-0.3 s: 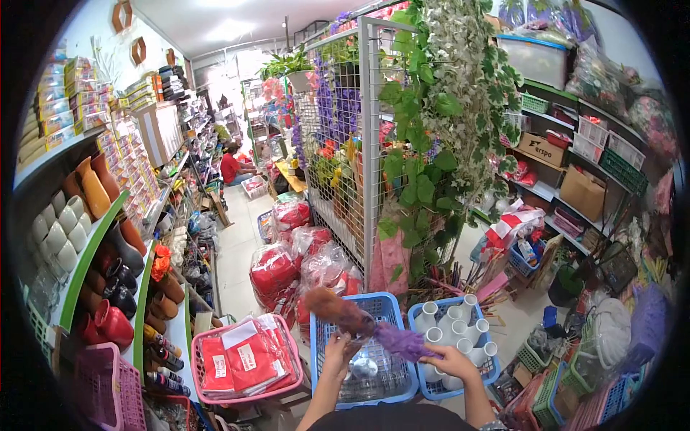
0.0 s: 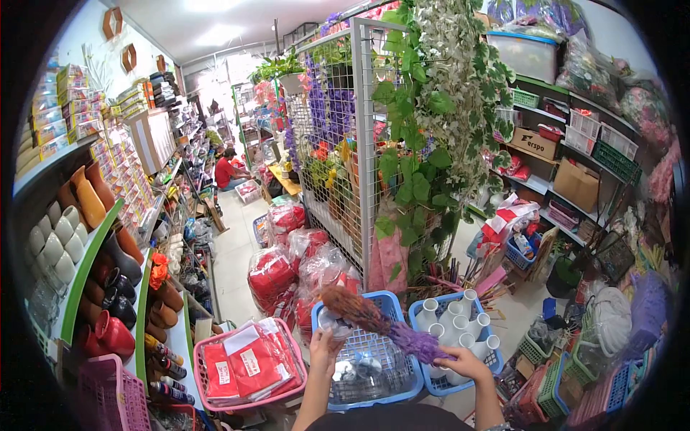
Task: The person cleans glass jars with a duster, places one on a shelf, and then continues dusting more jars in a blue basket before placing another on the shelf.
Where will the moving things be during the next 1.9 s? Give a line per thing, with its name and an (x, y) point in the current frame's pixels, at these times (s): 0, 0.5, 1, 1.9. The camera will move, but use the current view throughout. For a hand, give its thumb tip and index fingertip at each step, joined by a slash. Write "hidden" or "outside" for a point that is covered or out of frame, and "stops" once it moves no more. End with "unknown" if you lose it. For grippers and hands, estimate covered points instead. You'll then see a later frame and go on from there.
brown and purple feather duster: (386, 326) (379, 325) (380, 322) (358, 297)
clear glass jar: (333, 322) (336, 324) (339, 327) (351, 344)
left hand: (328, 330)/(330, 324) (330, 331)/(331, 327) (330, 334)/(330, 329) (361, 363)/(338, 328)
right hand: (435, 366)/(431, 353) (415, 372)/(419, 360) (404, 369)/(411, 355) (375, 346)/(376, 346)

